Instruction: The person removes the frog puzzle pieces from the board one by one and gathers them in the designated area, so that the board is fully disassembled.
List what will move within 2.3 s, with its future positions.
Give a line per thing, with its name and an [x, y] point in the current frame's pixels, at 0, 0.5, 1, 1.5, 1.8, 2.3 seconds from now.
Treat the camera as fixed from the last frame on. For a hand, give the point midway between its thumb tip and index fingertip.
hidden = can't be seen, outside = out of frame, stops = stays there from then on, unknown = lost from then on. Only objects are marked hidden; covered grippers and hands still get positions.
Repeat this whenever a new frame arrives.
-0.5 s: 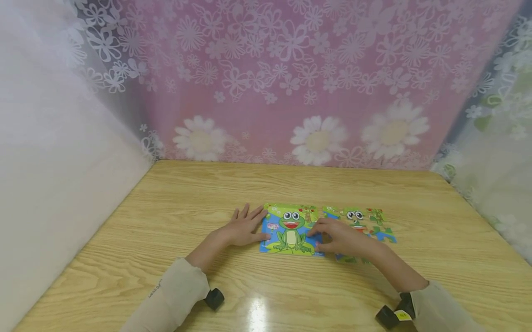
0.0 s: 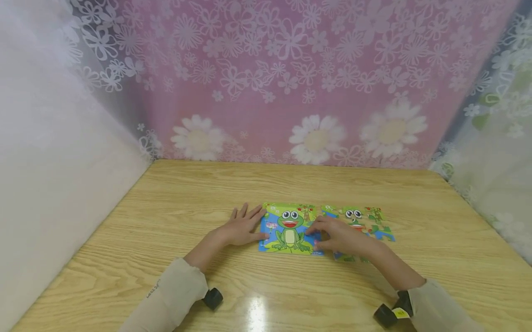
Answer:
blue and green jigsaw piece: [312, 242] [312, 239] [335, 234] [369, 237] [385, 244] [396, 252]
right hand: [314, 243] [315, 239] [339, 232] [373, 238] [389, 244] [401, 253]

